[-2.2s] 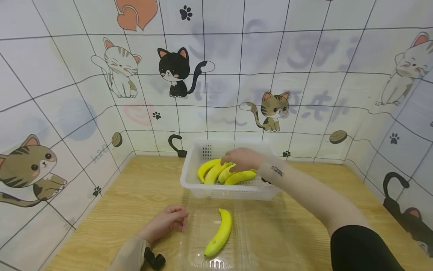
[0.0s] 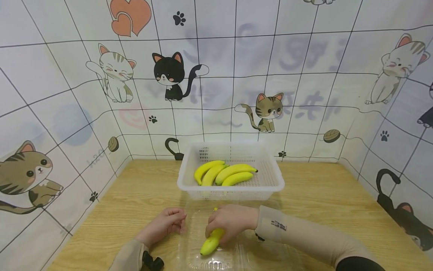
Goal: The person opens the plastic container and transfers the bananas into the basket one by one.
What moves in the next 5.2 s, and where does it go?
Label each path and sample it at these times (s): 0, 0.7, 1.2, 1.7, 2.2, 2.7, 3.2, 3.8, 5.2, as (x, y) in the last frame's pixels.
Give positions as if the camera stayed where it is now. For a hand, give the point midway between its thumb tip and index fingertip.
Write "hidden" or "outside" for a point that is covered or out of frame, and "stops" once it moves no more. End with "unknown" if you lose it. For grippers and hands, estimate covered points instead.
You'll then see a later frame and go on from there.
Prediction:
yellow banana: (216, 234) (215, 234) (214, 229) (215, 225) (214, 222) (215, 221) (218, 213) (220, 201) (235, 176)
right hand: (217, 241) (215, 241) (214, 235) (215, 232) (214, 228) (215, 227) (218, 217) (220, 206) (236, 178)

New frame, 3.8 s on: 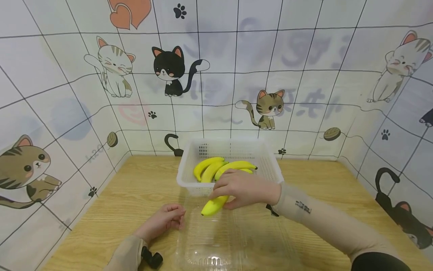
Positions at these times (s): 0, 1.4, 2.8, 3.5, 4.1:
yellow banana: (220, 199) (235, 173) (245, 182) (249, 182) hidden
right hand: (220, 204) (236, 176) (246, 182) stops

